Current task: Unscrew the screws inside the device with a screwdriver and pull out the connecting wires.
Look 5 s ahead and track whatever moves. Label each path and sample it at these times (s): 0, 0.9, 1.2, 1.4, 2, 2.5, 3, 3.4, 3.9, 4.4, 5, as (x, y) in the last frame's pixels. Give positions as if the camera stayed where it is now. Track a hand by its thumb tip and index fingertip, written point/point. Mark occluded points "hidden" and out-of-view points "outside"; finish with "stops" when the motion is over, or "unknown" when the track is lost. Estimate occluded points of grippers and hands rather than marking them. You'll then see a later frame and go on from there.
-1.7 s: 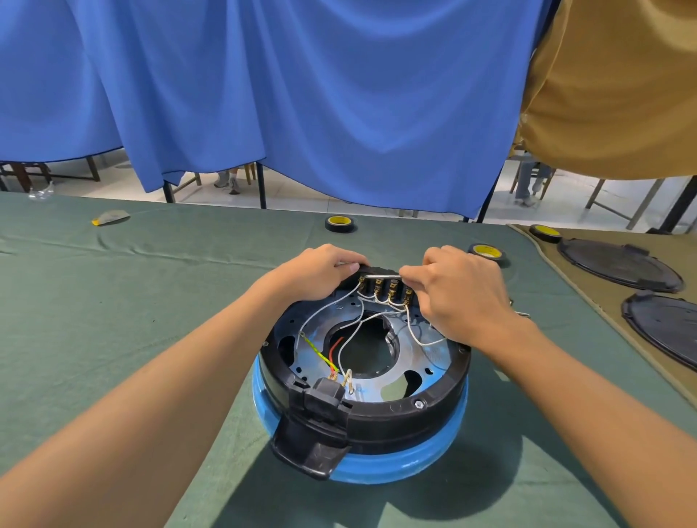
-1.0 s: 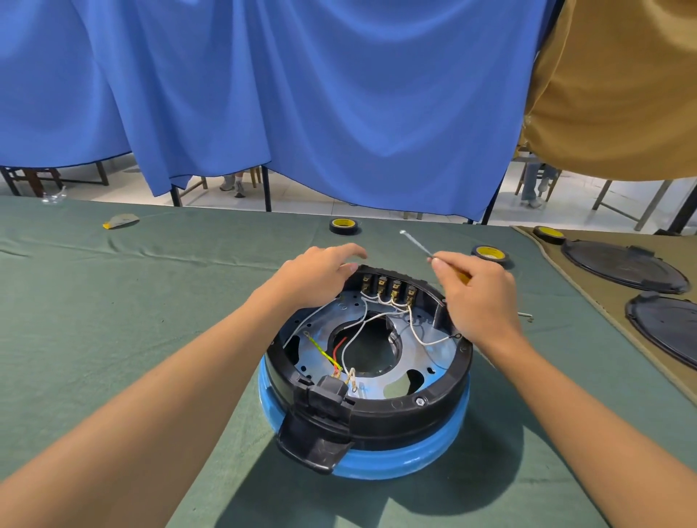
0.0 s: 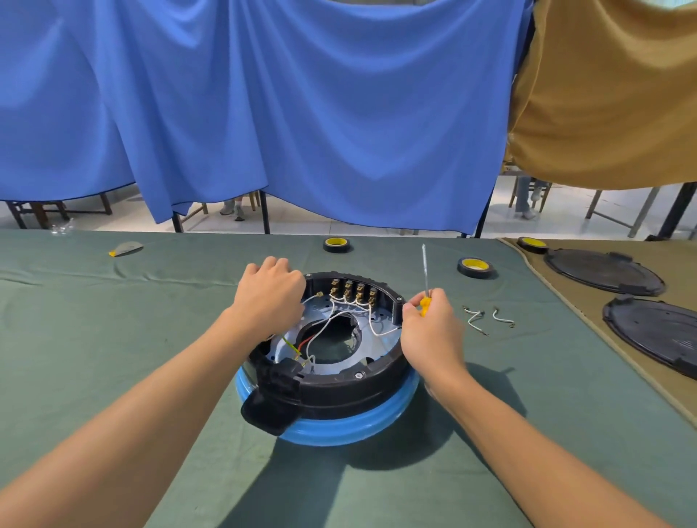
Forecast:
round blue and black appliance base: (327, 359) (311, 343) (311, 343) (311, 343) (308, 345) (309, 344) (309, 346) (317, 353) (315, 362) (329, 385) (331, 386)
yellow-handled screwdriver: (426, 302) (452, 264) (464, 263) (468, 270) (455, 309) (437, 308) (435, 303) (439, 298) (418, 292) (407, 294) (406, 292)
long white wire with end terminals: (309, 298) (422, 249) (427, 260) (433, 268) (439, 303) (433, 301) (426, 298) (421, 296) (416, 303) (411, 313) (411, 313)
left hand: (299, 297)/(288, 292) (412, 213)/(412, 229) (408, 232)/(414, 250) (414, 251)/(410, 272) (417, 294)/(399, 319) (411, 294)/(399, 318) (409, 288)/(406, 301) (358, 254)/(362, 257) (353, 277)/(367, 280) (354, 282)/(366, 285) (352, 283)/(367, 288)
right hand: (414, 301)/(410, 308) (408, 261)/(413, 263) (422, 261)/(422, 264) (429, 274)/(430, 274) (444, 310)/(446, 321) (444, 307)/(440, 313) (432, 303)/(433, 314) (426, 303)/(433, 312) (402, 290)/(402, 301) (390, 294)/(385, 295) (393, 294)/(389, 297)

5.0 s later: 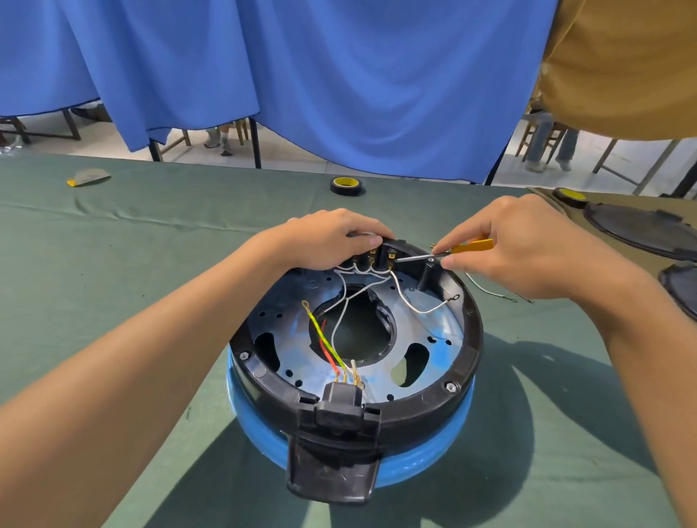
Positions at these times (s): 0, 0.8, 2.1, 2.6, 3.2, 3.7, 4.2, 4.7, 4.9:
yellow-handled screwdriver: (455, 249) (449, 231) (426, 239) (466, 247) (458, 247) (449, 233) (454, 244) (459, 246) (459, 248)
right hand: (437, 251)/(432, 255) (430, 243)/(425, 245) (428, 241)/(416, 243) (451, 255)/(437, 249) (440, 255)/(428, 255) (436, 246)/(423, 249) (439, 253)/(422, 255) (447, 253)/(428, 254) (444, 251)/(423, 253)

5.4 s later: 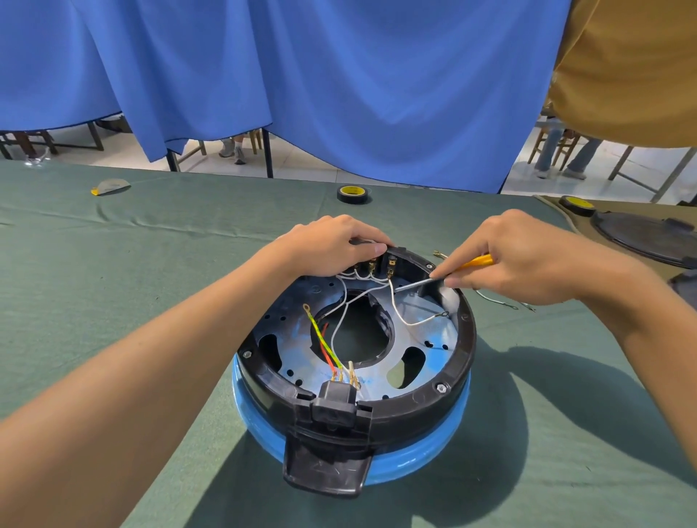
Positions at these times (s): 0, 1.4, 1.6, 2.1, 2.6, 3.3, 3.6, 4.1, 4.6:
yellow-handled screwdriver: (460, 269) (459, 253) (439, 257) (428, 251) (416, 221) (430, 234) (438, 244) (441, 240) (438, 247)
left hand: (384, 240)/(396, 244) (380, 244)/(385, 244) (372, 244)/(375, 249) (373, 243)/(377, 246) stops
right hand: (442, 277)/(427, 278) (441, 258)/(423, 254) (418, 262)/(406, 259) (409, 254)/(398, 250) (406, 238)/(399, 242) (409, 248)/(402, 251) (414, 257)/(403, 258) stops

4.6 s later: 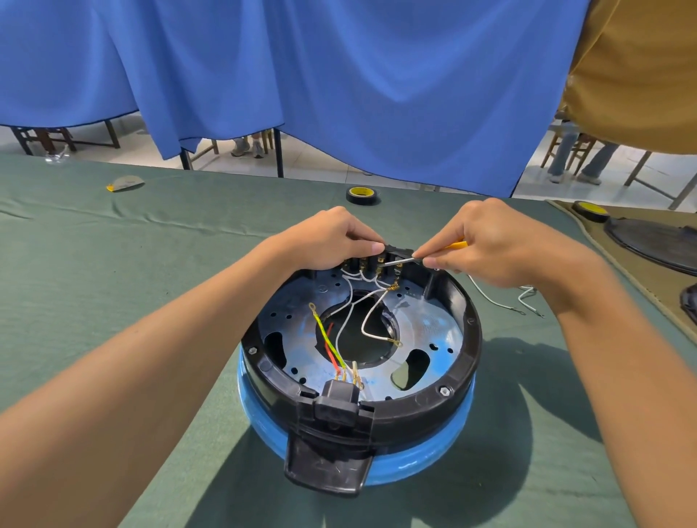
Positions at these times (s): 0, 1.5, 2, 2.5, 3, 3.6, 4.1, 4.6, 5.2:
yellow-handled screwdriver: (445, 249) (417, 232) (425, 225) (413, 226) (437, 240) (443, 251) (425, 269) (428, 268) (440, 261)
right hand: (423, 256)/(409, 258) (416, 237)/(405, 240) (417, 234)/(406, 241) (414, 230)/(402, 235) (419, 252)/(408, 257) (422, 262)/(410, 267) (403, 280)/(388, 283) (408, 272)/(391, 273) (419, 265)/(406, 268)

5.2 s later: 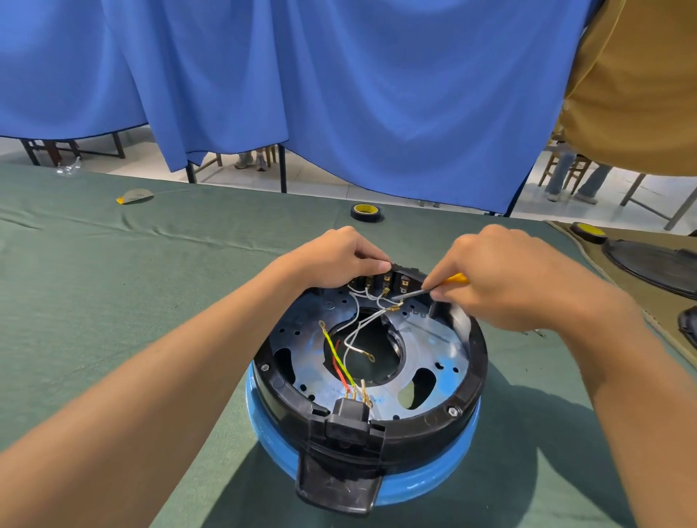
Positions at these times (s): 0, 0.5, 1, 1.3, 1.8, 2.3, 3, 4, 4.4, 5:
yellow-handled screwdriver: (446, 282) (434, 283) (443, 274) (423, 269) (419, 240) (407, 234) (418, 244) (417, 252) (423, 244) (398, 250)
left hand: (387, 262)/(393, 262) (388, 263)/(394, 262) (382, 261)/(378, 265) (375, 261)/(374, 266) (370, 261)/(377, 262) (369, 259)/(375, 261) (368, 261)/(376, 263) (370, 260)/(374, 262) (362, 257)/(370, 261) (342, 268)/(354, 264)
right hand: (426, 285)/(413, 288) (412, 285)/(401, 288) (418, 276)/(417, 281) (401, 273)/(407, 270) (397, 240)/(426, 221) (406, 218)/(421, 200) (417, 233)/(438, 219) (401, 235)/(430, 226) (411, 223)/(438, 217) (389, 233)/(411, 228)

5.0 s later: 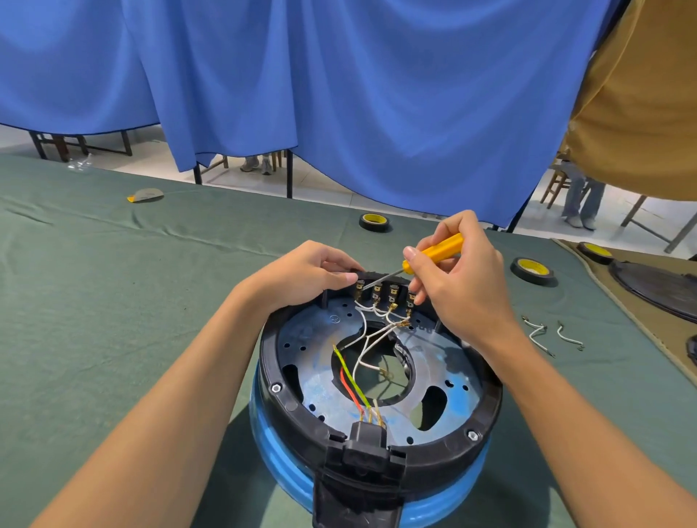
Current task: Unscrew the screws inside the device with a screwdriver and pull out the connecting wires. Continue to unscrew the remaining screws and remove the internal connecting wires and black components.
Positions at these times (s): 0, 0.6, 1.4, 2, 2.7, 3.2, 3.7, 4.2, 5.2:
round blue and black appliance base: (376, 398) (380, 401) (378, 400) (379, 401) (373, 398) (370, 398) (369, 398) (361, 396) (359, 393)
yellow-handled screwdriver: (415, 263) (411, 263) (415, 265) (428, 253) (421, 305) (405, 324) (480, 284) (583, 345) (577, 356)
white looped wire with multiple brass connectors: (396, 324) (396, 324) (396, 324) (396, 324) (401, 329) (394, 319) (453, 285) (536, 340) (516, 354)
left hand: (355, 277)/(367, 275) (355, 277)/(369, 274) (356, 276)/(372, 275) (356, 276)/(372, 275) (384, 286)/(393, 278) (381, 284)/(392, 273) (379, 258)/(382, 272) (393, 283)/(391, 273) (390, 283)/(390, 272)
right hand: (407, 245)/(429, 242) (409, 243)/(432, 239) (415, 245)/(435, 244) (426, 231)/(459, 219) (390, 327)/(427, 321) (399, 335)/(417, 326) (470, 316)/(508, 307) (554, 360)/(587, 367) (539, 358)/(541, 354)

